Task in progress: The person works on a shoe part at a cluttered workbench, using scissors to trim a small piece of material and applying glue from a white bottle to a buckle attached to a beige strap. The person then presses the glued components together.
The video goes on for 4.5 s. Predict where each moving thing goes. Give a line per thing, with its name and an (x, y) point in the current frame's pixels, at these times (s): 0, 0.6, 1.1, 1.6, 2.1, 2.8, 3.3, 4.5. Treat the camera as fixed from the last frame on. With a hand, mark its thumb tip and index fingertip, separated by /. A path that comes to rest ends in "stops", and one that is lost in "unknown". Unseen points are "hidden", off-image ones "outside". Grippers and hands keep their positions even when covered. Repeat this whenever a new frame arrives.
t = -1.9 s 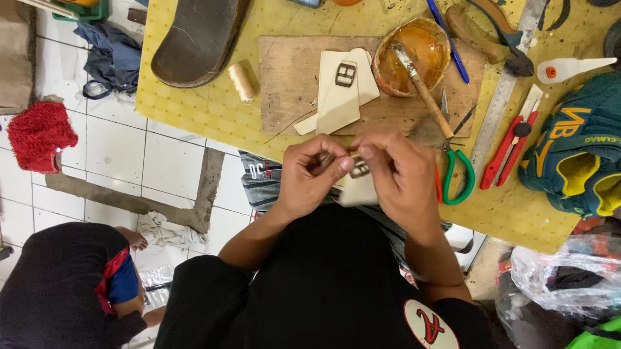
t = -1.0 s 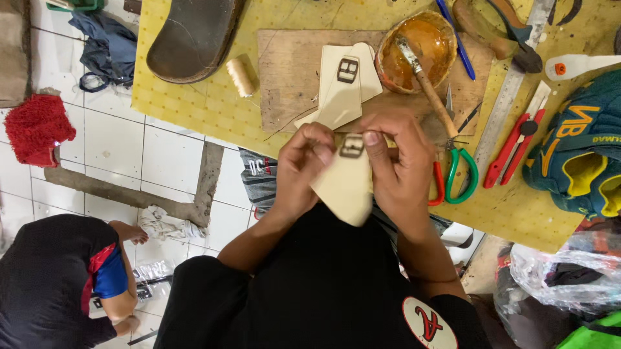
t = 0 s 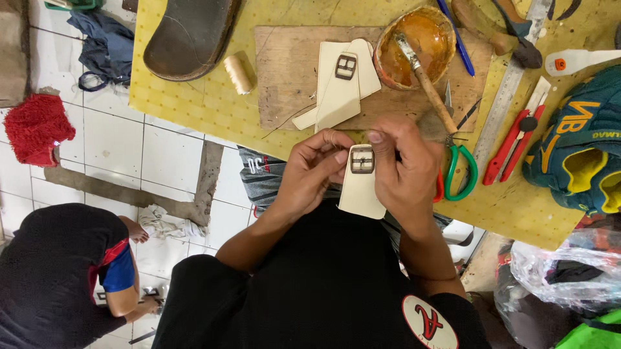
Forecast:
beige strap with metal buckle: (361, 181) (356, 188) (362, 184) (358, 168) (356, 164) (347, 163) (347, 164) (352, 156)
left hand: (347, 152)/(351, 143) (352, 172)/(348, 172) (342, 170)/(351, 165) (342, 162)/(334, 146) (340, 162)/(331, 145) (338, 166)/(327, 153) (338, 168)/(328, 153) (345, 170)/(343, 162)
right hand: (378, 123)/(369, 132) (372, 135)/(365, 149) (382, 136)/(373, 146) (407, 113)/(416, 97) (403, 152)/(409, 107) (351, 177)/(351, 166) (350, 178)/(349, 167) (362, 168)/(358, 169)

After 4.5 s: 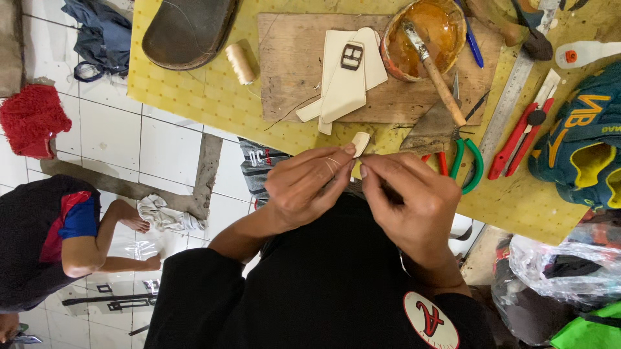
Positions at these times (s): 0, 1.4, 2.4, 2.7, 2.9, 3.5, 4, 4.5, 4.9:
beige strap with metal buckle: (358, 148) (366, 165) (371, 158) (368, 166) (372, 165) (372, 154) (361, 150) (361, 160) (357, 160)
left hand: (350, 164)/(349, 155) (358, 165)/(344, 181) (352, 172)/(356, 177) (368, 165)/(366, 166) (369, 169)/(361, 176) (362, 156)/(364, 159) (373, 162)/(358, 153) (352, 148)/(347, 155) (351, 153)/(338, 164)
right hand: (369, 161)/(364, 162) (375, 166)/(376, 166) (389, 154)/(386, 159) (382, 161)/(378, 168) (383, 160)/(381, 163) (382, 153)/(376, 159) (372, 156)/(365, 160) (390, 164)/(380, 167) (383, 170)/(376, 173)

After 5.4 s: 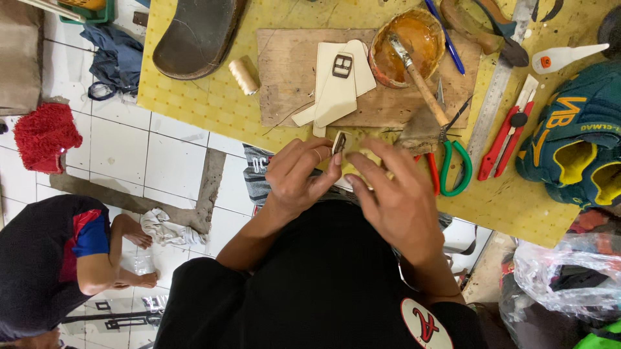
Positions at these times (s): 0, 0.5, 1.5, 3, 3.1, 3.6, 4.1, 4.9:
beige strap with metal buckle: (339, 145) (321, 144) (363, 177) (351, 161) (349, 167) (352, 179) (346, 179) (345, 152)
left hand: (342, 152)/(333, 158) (320, 148)/(316, 154) (279, 133)/(284, 160) (340, 153)/(337, 158) (344, 155)/(339, 163) (347, 193)/(342, 187) (337, 191)/(335, 186) (326, 144)/(326, 130)
right hand: (349, 172)/(348, 157) (356, 210)/(354, 211) (369, 147)/(363, 155) (353, 177)/(340, 181) (356, 180)/(342, 182) (357, 199)/(348, 204) (346, 202)/(333, 209) (407, 160)/(384, 137)

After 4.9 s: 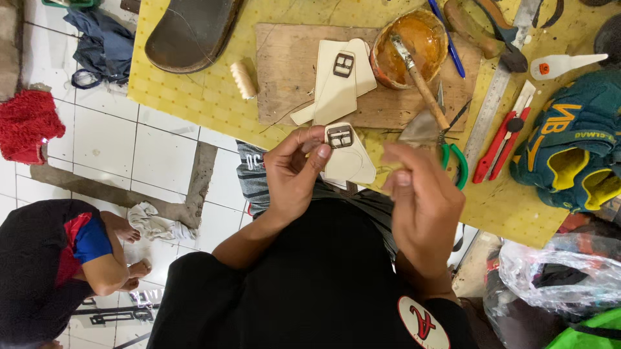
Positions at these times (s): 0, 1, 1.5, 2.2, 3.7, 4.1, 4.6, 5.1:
beige strap with metal buckle: (346, 155) (346, 158) (352, 148) (364, 147) (361, 144) (357, 155) (353, 152) (348, 138)
left hand: (327, 146)/(327, 133) (336, 160)/(335, 148) (348, 159)/(353, 158) (351, 155)/(352, 157) (349, 159)/(355, 159) (357, 169)/(354, 160) (349, 154)/(346, 153) (342, 149)/(329, 164)
right hand: (411, 167)/(388, 143) (358, 170)/(347, 166) (365, 160)/(355, 161) (377, 155)/(374, 156) (372, 152)/(365, 154) (366, 157)/(359, 161) (385, 162)/(378, 166) (357, 229)/(354, 173)

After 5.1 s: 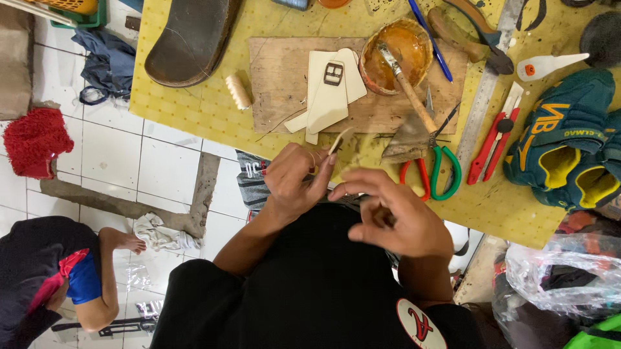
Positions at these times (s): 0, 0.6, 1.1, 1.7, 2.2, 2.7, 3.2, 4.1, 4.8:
beige strap with metal buckle: (339, 142) (335, 143) (340, 139) (343, 154) (346, 168) (356, 186) (361, 180) (352, 198) (348, 193)
left hand: (334, 153)/(322, 168) (338, 165)/(341, 163) (333, 153)/(333, 155) (338, 162)/(338, 161) (339, 163)/(336, 160) (348, 174)/(344, 171) (276, 133)/(289, 158) (350, 191)/(347, 188) (348, 186)/(344, 184)
right hand: (350, 231)/(345, 177) (347, 166)/(341, 157) (351, 194)/(344, 184) (353, 177)/(345, 173) (379, 141)/(375, 141) (369, 141)/(368, 145) (380, 133)/(378, 135) (369, 156)/(366, 166) (365, 151)/(363, 160)

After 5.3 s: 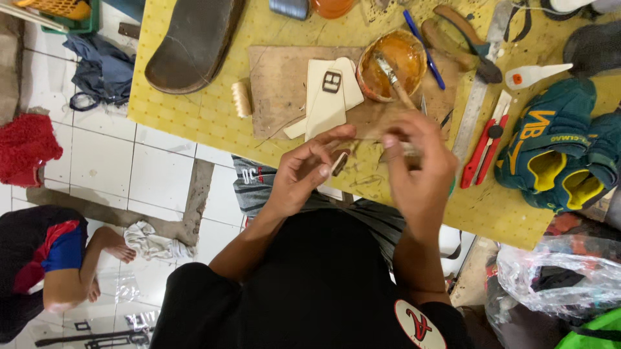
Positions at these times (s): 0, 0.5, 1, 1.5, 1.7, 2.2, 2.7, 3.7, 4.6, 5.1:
beige strap with metal buckle: (340, 163) (320, 157) (327, 149) (335, 166) (336, 174) (326, 176) (319, 204) (365, 168) (352, 167) (352, 171)
scissors with red and green handles: (451, 184) (418, 174) (453, 215) (381, 222) (376, 228) (380, 221) (408, 207) (497, 201) (481, 214) (405, 247)
left hand: (332, 167)/(332, 169) (315, 148)/(316, 146) (321, 144)/(320, 140) (327, 158)/(329, 155) (331, 166)/(333, 163) (319, 166)/(319, 166) (342, 187)/(340, 152) (395, 201)/(381, 188) (359, 177)/(353, 172) (359, 187)/(356, 180)
right hand: (389, 130)/(393, 114) (422, 179)/(431, 162) (431, 227)/(452, 193) (426, 235)/(358, 220) (415, 235)/(354, 220) (405, 234)/(357, 205) (347, 196)/(388, 173) (403, 171)/(462, 155) (455, 251)/(442, 157) (444, 269)/(370, 240)

